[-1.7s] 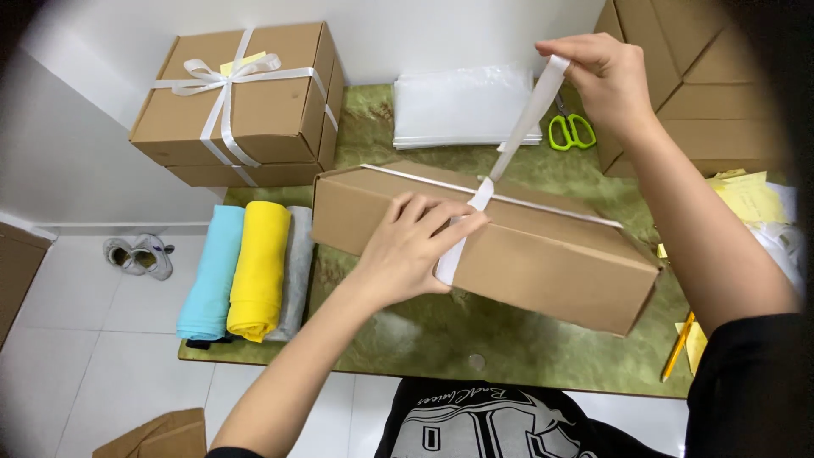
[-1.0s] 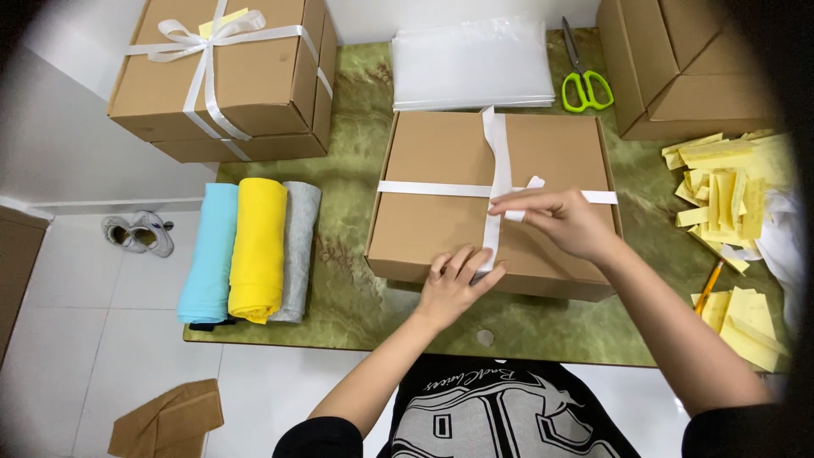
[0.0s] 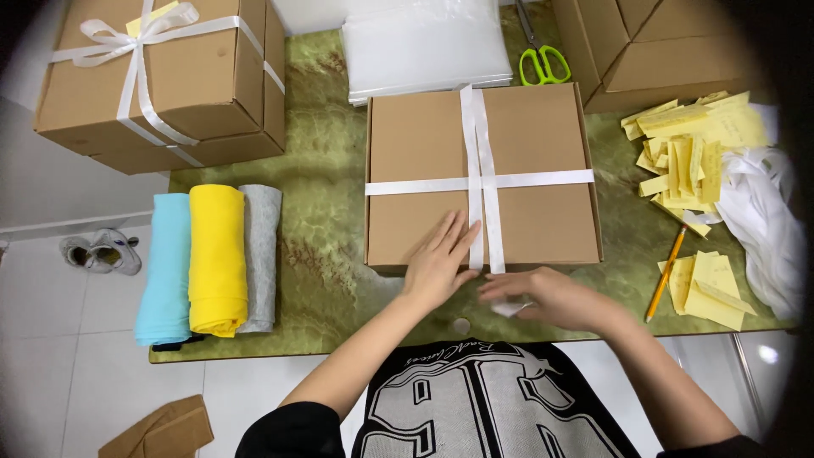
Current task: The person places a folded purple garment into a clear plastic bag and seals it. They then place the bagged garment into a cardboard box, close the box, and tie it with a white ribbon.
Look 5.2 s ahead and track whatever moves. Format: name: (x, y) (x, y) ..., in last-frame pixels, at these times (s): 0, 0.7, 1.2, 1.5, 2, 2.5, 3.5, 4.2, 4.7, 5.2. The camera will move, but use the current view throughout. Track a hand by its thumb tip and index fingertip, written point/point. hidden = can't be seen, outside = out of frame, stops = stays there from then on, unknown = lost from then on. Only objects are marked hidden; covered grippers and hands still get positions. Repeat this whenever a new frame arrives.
brown cardboard box: (481, 181) (480, 182) (472, 192) (473, 187) (469, 178) (463, 172) (452, 197) (446, 195) stops
white ribbon: (483, 182) (450, 168) (450, 168) (450, 168) (450, 168) (450, 168) (450, 168) (440, 178) (426, 168) (443, 192)
left hand: (475, 273)/(480, 224) (358, 186)/(377, 205) (363, 191)/(373, 212) (364, 174)/(370, 195) (365, 172)/(377, 189) (361, 169)/(367, 191) (344, 182)/(318, 181) (437, 177)/(421, 159) (435, 176)/(419, 164) (432, 181)/(420, 164)
right hand: (513, 317)/(479, 299) (600, 169)/(590, 195) (582, 172)/(578, 193) (580, 161)/(578, 185) (566, 147)/(565, 168) (565, 140)/(567, 164) (561, 156)/(565, 146) (431, 108)/(445, 89) (416, 54)/(415, 43) (444, 98)/(433, 84)

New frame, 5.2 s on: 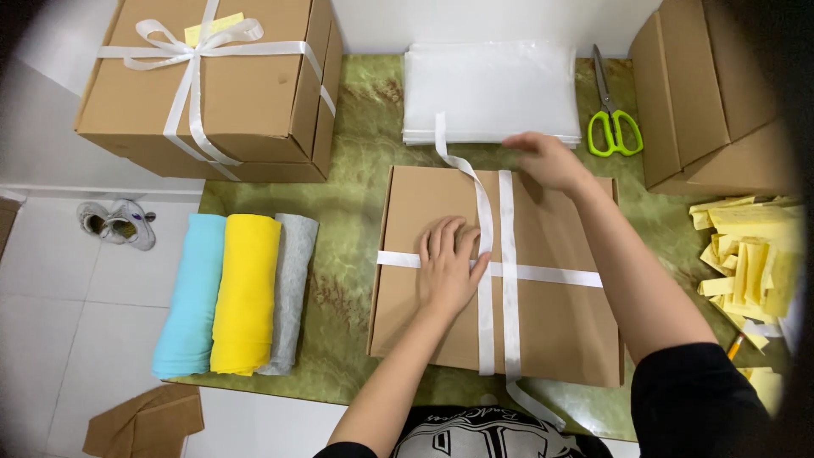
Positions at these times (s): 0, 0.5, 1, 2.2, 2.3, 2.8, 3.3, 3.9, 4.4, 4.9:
white ribbon: (497, 270) (497, 266) (495, 266) (548, 277) (573, 280) (516, 272) (496, 262) (499, 261) stops
left hand: (487, 255)/(476, 234) (493, 248)/(478, 239) (487, 239)/(480, 235) (590, 320)/(581, 333) (591, 304)/(592, 312) (543, 212)/(524, 221) (499, 203)/(499, 195) (491, 265)/(492, 261) (493, 268)/(498, 256) (497, 281)/(500, 268)
right hand: (511, 162)/(501, 143) (504, 188)/(495, 169) (512, 178)/(502, 170) (604, 216)/(569, 203) (611, 226)/(561, 224) (537, 245)/(532, 239) (519, 207)/(519, 210) (525, 205)/(524, 206) (517, 217)/(518, 217) (516, 222)/(518, 222)

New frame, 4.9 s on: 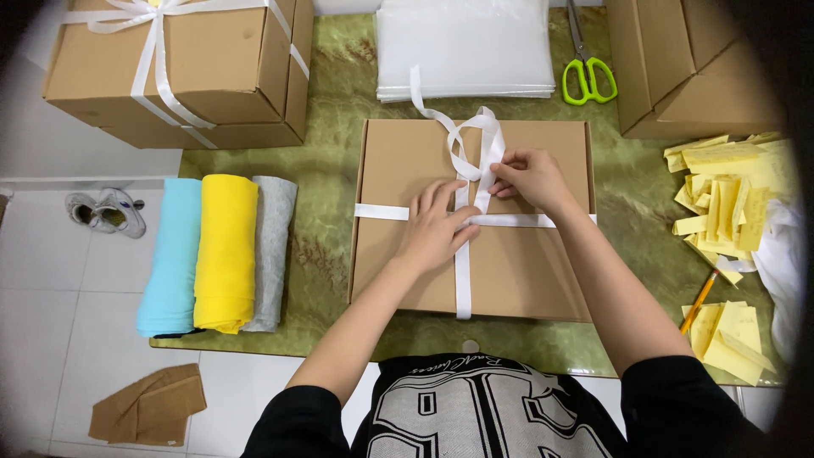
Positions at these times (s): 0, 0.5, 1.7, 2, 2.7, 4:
white ribbon: (480, 206) (482, 206) (485, 231) (481, 227) (479, 224) (487, 226)
left hand: (474, 227)/(476, 214) (474, 242)/(471, 218) (521, 288)/(528, 286) (469, 241)/(478, 242) (466, 253)/(453, 248) (468, 277)/(450, 261)
right hand: (491, 168)/(494, 169) (491, 187)/(493, 186) (550, 305)/(510, 250) (491, 310)/(482, 313) (500, 277)/(495, 265) (468, 257)/(460, 241)

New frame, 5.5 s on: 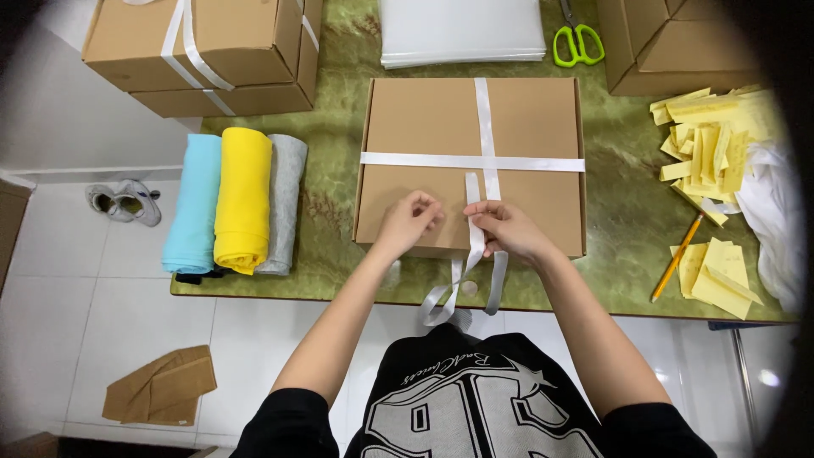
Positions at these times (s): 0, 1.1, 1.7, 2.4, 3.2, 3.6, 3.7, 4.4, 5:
left hand: (440, 207)/(437, 208) (469, 155)/(463, 139) (484, 123)/(451, 86) (485, 88)/(465, 91) (460, 223)/(451, 225) (471, 210)/(470, 211) (482, 205)/(470, 209) (484, 189)/(498, 190) (462, 203)/(450, 189)
right hand: (473, 220)/(465, 214) (468, 188)/(470, 183) (470, 90)/(471, 90) (474, 76)/(486, 95) (486, 124)/(497, 114) (482, 136)/(486, 128) (479, 140)/(482, 130) (493, 171)/(493, 186) (505, 164)/(501, 160)

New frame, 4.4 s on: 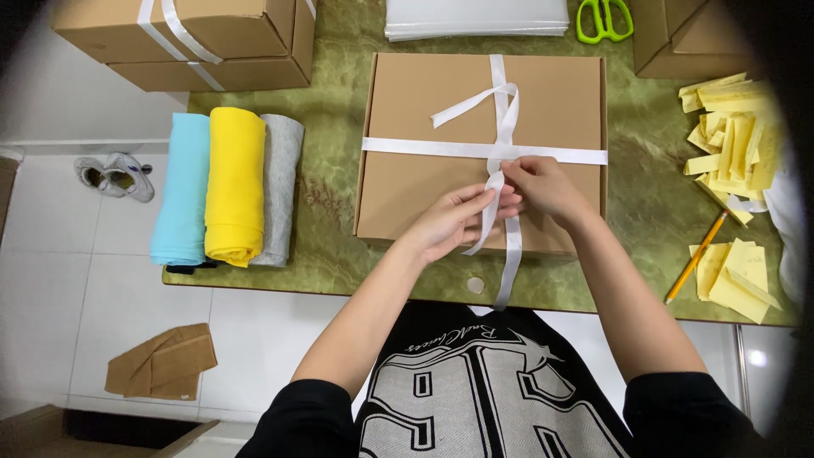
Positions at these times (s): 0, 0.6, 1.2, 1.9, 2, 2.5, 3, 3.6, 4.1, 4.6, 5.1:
white ribbon: (501, 153) (500, 155) (487, 154) (486, 153) (487, 152) (484, 144) (489, 151) (484, 147) stops
left hand: (497, 190)/(512, 190) (470, 198)/(457, 181) (454, 182)/(453, 177) (460, 175)/(459, 173) (460, 177)/(458, 176) (467, 168)/(466, 173) (483, 164)/(472, 179) (484, 104)/(479, 111) (489, 78)/(484, 77) (481, 243)/(513, 213) (510, 241)/(520, 235)
right hand: (506, 165)/(504, 180) (518, 157)/(514, 152) (513, 90)/(516, 93) (490, 80)/(490, 72) (503, 100)/(497, 80) (519, 27)/(535, 39) (506, 22)/(499, 36) outside (469, 127)/(471, 128) (472, 122)/(473, 123) (476, 117)/(477, 121)

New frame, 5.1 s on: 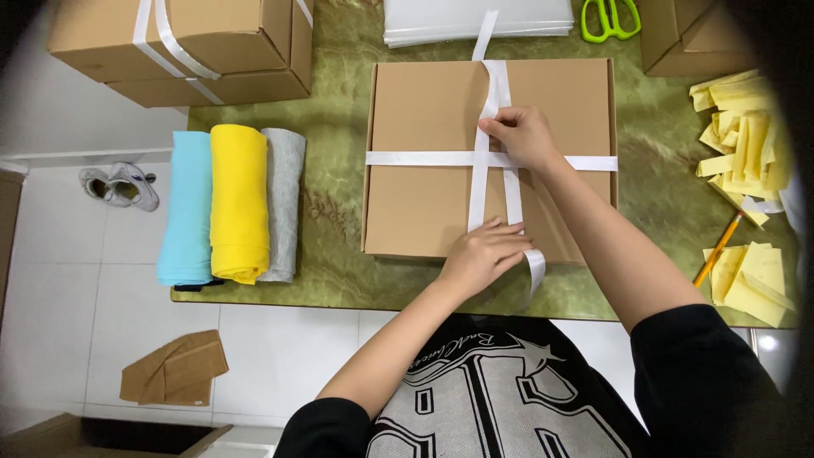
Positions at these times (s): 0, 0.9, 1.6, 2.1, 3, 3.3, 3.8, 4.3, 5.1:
brown cardboard box: (491, 160) (491, 160) (491, 160) (491, 160) (491, 160) (491, 160) (491, 160) (510, 209) (501, 213)
white ribbon: (491, 159) (485, 162) (480, 160) (502, 185) (516, 199) (517, 200) (517, 201) (510, 207) (497, 221)
left hand: (524, 252)/(534, 247) (458, 182)/(448, 176) (473, 202)/(466, 206) (472, 192)/(464, 199) (467, 211)/(516, 195) (480, 209)/(514, 203) (484, 201)/(487, 196) (481, 197)/(478, 204) (509, 199)/(505, 210)
right hand: (484, 124)/(485, 128) (485, 125)/(486, 131) (487, 114)/(483, 118) (541, 139)/(531, 151) (692, 168)/(746, 139) (558, 201)/(567, 195) (564, 228)/(557, 241) (554, 199)/(552, 223) (517, 204)/(512, 223)

